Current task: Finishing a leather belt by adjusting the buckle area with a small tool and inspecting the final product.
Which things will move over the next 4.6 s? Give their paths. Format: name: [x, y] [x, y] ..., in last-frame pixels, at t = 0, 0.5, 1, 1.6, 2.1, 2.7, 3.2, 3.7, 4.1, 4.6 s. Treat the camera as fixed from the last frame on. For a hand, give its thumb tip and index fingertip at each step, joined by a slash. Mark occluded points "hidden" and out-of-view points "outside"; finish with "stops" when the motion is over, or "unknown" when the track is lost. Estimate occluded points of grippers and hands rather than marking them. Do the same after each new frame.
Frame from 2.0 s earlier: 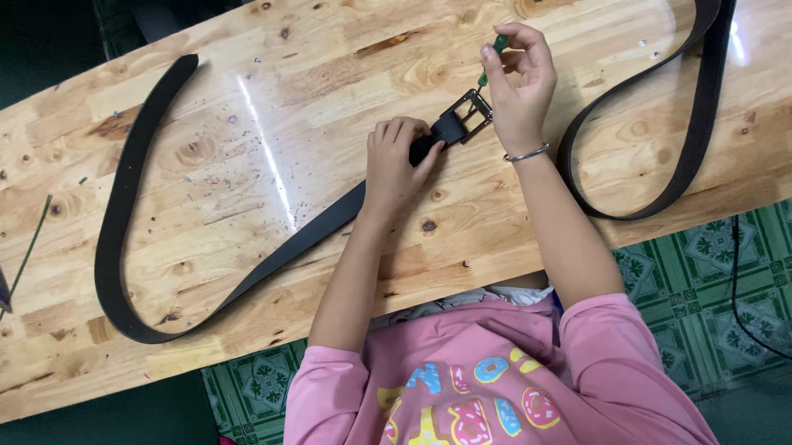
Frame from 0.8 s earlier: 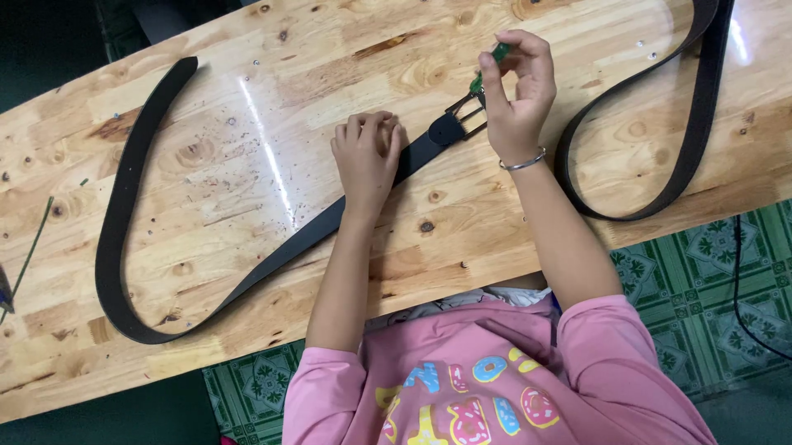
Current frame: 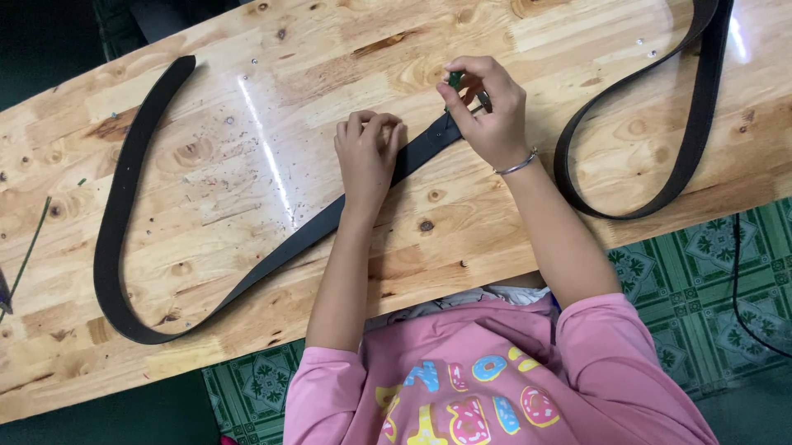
tiny silver screw: hidden hidden hidden hidden [381, 113] hidden hidden hidden hidden [442, 133]
left hand: [399, 127]/[396, 123] [401, 129]/[400, 122] [407, 128]/[402, 112] [375, 122]/[374, 117] [380, 119]/[383, 109] [443, 137]/[441, 134] [443, 137]/[441, 135] [436, 143]/[439, 136] [437, 143]/[440, 134] [443, 135]/[436, 132]
right hand: [442, 84]/[450, 71] [431, 93]/[432, 82] [435, 88]/[438, 74] [437, 85]/[443, 72] stops

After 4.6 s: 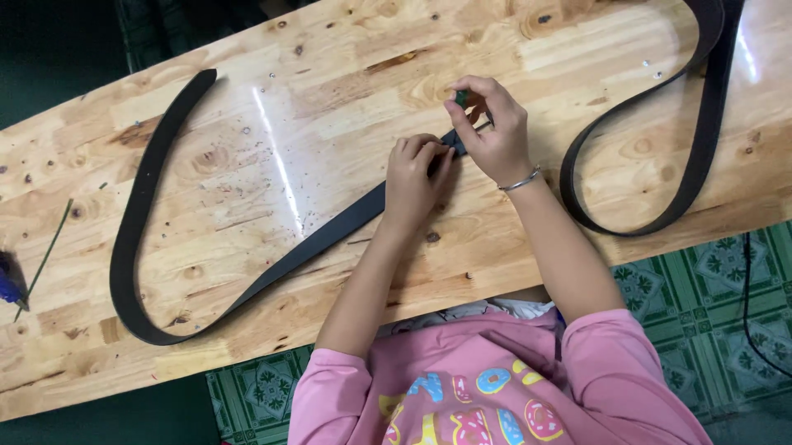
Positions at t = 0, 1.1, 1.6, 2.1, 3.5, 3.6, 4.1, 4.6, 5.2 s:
green-handled screwdriver: [460, 100] [460, 102] [464, 100] [463, 99] [459, 111] [461, 111] [459, 111] [457, 122] [449, 116]
right hand: [449, 101]/[455, 88] [450, 104]/[454, 91] [451, 102]/[457, 89] [454, 98]/[458, 87] [453, 112]/[455, 93] [456, 113]/[457, 94] [456, 113]/[455, 95] [435, 121]/[442, 105] [441, 118]/[428, 91]

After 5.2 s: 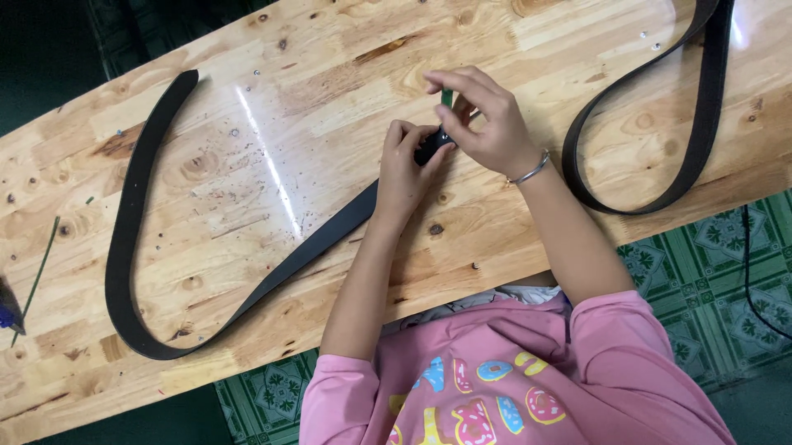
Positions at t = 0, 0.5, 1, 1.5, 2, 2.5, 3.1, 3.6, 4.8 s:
green-handled screwdriver: [447, 103] [453, 101] [455, 94] [445, 99] [451, 101] [447, 106] [458, 100] [464, 100] [455, 111]
left hand: [450, 146]/[437, 131] [451, 146]/[437, 127] [452, 147]/[437, 128] [450, 146]/[436, 128] [450, 149]/[439, 130] [453, 146]/[436, 128] [452, 149]/[439, 131] [456, 150]/[439, 133] [466, 153]/[442, 147]
right hand: [438, 105]/[423, 77] [451, 100]/[431, 80] [453, 97]/[435, 63] [451, 95]/[432, 65] [451, 96]/[434, 66] [445, 103]/[422, 80] [457, 94]/[442, 72] [461, 98]/[442, 79] [447, 106]/[433, 91]

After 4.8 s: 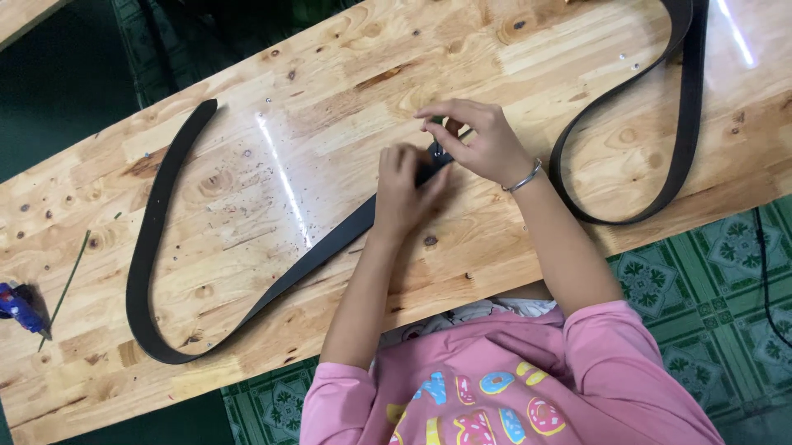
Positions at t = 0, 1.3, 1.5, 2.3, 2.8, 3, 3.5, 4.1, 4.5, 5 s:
right hand: [430, 123]/[416, 110] [421, 116]/[414, 108] [422, 115]/[415, 107] [434, 110]/[413, 92] [434, 109]/[411, 88] [435, 110]/[412, 88] [433, 108]/[412, 87] [435, 107]/[414, 84] [437, 105]/[418, 83] [432, 113]/[422, 95]

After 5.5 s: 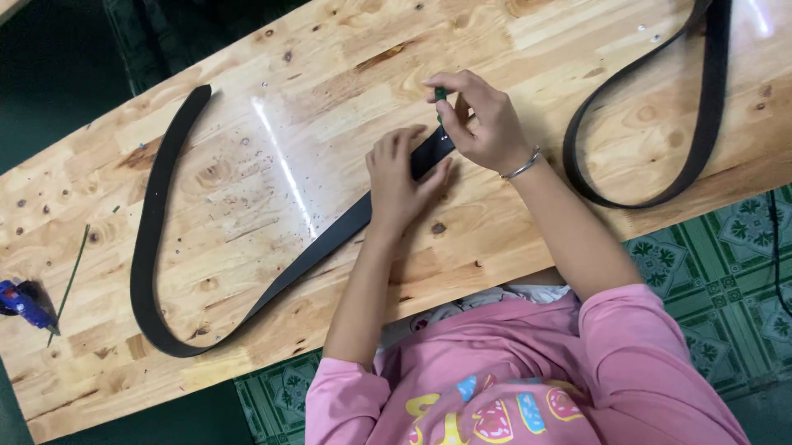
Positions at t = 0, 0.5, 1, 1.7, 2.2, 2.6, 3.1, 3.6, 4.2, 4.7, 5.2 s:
green-handled screwdriver: [441, 105] [438, 120] [439, 113] [438, 116] [440, 120] [452, 115] [443, 118] [439, 125] [449, 113] stops
right hand: [441, 104]/[429, 87] [445, 103]/[426, 96] [428, 103]/[421, 102] [440, 109]/[424, 95] [434, 120]/[428, 105] [452, 101]/[451, 91] [439, 113]/[428, 97] [430, 124]/[419, 112] [438, 113]/[431, 97] [448, 106]/[440, 91] [447, 108]/[436, 93]

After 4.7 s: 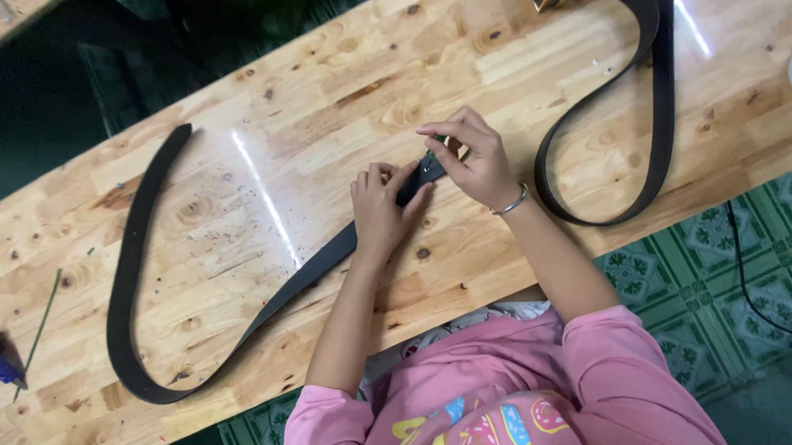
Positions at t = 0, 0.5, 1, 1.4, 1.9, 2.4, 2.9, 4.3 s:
right hand: [427, 139]/[418, 126] [426, 141]/[415, 128] [417, 145]/[405, 133] [419, 148]/[407, 129] [421, 137]/[415, 123] [423, 140]/[410, 123] [425, 139]/[425, 119] [419, 147]/[406, 136]

